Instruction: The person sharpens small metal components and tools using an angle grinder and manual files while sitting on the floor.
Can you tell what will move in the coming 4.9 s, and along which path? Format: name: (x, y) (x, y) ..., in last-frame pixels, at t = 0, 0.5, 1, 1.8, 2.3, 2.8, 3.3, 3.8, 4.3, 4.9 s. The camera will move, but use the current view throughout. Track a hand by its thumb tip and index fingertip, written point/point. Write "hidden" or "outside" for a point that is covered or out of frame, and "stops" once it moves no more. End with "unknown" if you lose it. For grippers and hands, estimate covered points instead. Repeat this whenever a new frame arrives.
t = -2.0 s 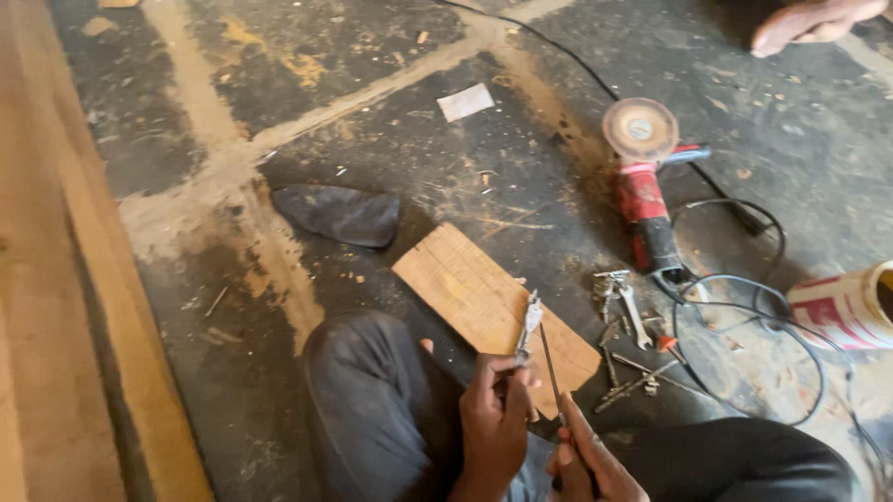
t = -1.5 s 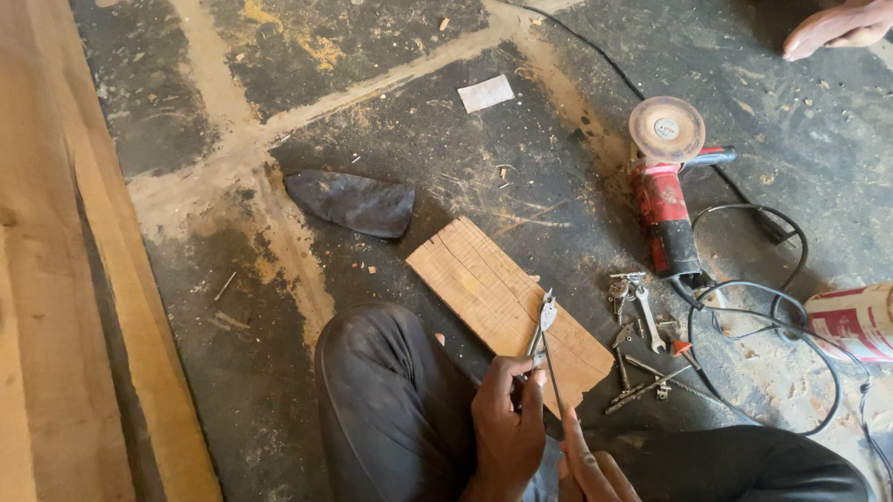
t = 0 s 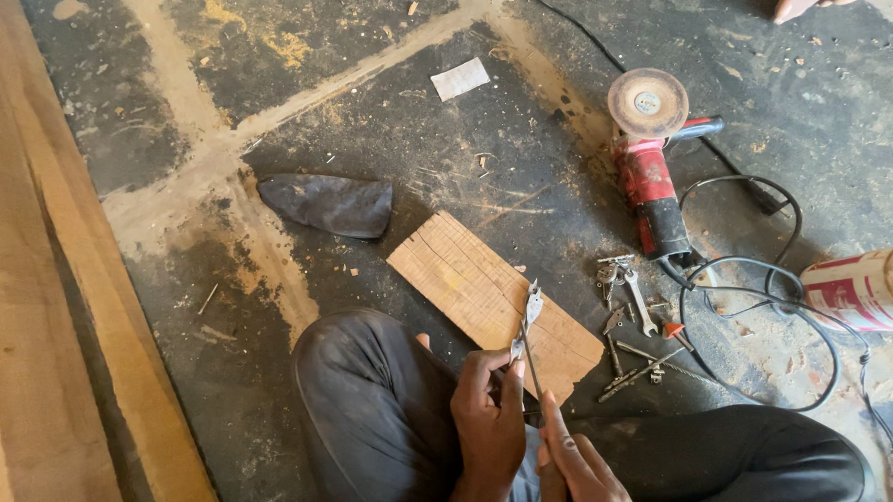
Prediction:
thin file with red handle: (540, 400) (524, 352) (539, 400) (705, 386) (697, 386) (688, 376) (626, 352) (750, 461) outside outside
bunch of metal spade drill bits: (526, 325) (524, 323) (528, 321) (533, 315) (537, 316) (542, 331) (552, 349) (550, 350) (536, 346) (559, 351)
left hand: (517, 365)/(513, 357) (511, 369)/(511, 363) (512, 365)/(509, 362) (538, 334)/(516, 315) (533, 337)/(518, 325) (545, 325)/(550, 309) (552, 304)/(557, 322) (554, 330)/(576, 318) (538, 328)/(549, 327) (567, 348)/(573, 328)
right hand: (546, 446)/(552, 396) (536, 404)/(533, 350) (547, 446)/(554, 398) (726, 384)/(717, 364) (731, 390)/(726, 373) (709, 387)/(713, 369) (627, 372)/(633, 350) (726, 373)/(730, 358) outside outside

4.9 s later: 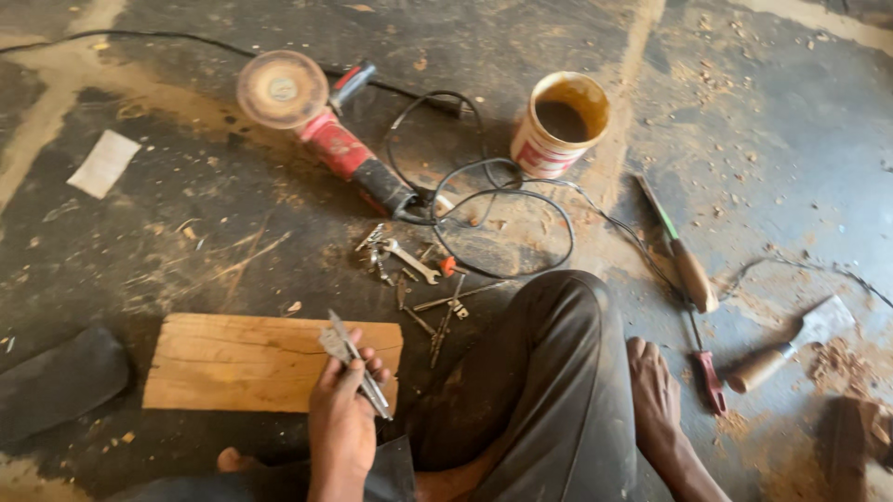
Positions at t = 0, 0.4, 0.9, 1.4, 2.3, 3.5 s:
bunch of metal spade drill bits: (356, 365) (362, 373) (358, 372) (353, 373) (357, 379) (396, 316)
dark cloth pouch: (59, 383) (59, 383) (59, 383) (59, 383) (59, 383) (367, 359)
left hand: (358, 360)/(360, 334) (362, 361)/(365, 338) (347, 358)/(366, 342) (347, 365)/(360, 345) (27, 439)/(18, 426) (343, 347)/(341, 338)
right hand: (638, 383)/(634, 350) (612, 397)/(626, 370) (616, 381)/(625, 372) (577, 341)/(555, 336) (341, 364)/(335, 377) (380, 302)/(375, 294)

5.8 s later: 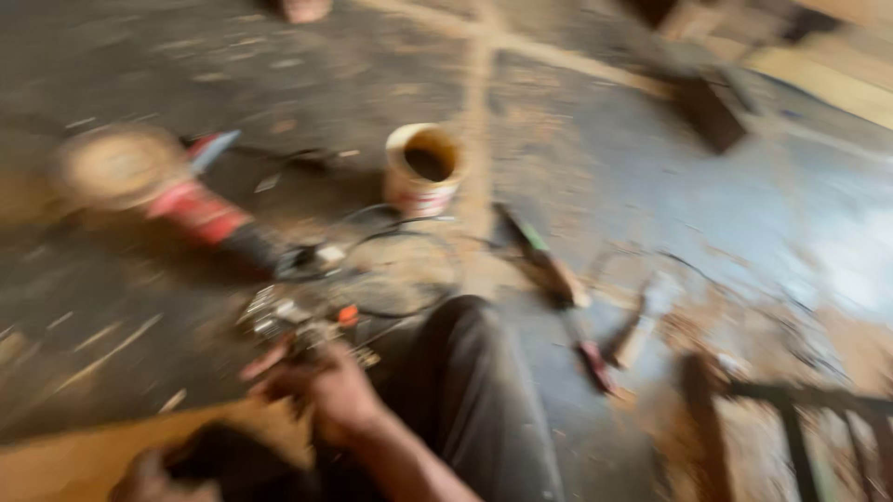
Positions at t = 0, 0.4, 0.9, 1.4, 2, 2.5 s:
bunch of metal spade drill bits: (318, 356) (282, 393) (230, 438) outside hidden hidden
dark cloth pouch: (230, 457) outside outside outside outside outside
left hand: (206, 473)/(178, 452) (186, 443)/(123, 461) outside outside outside outside
right hand: (275, 374)/(273, 357) (272, 386)/(265, 369) (220, 433)/(210, 431) outside outside outside

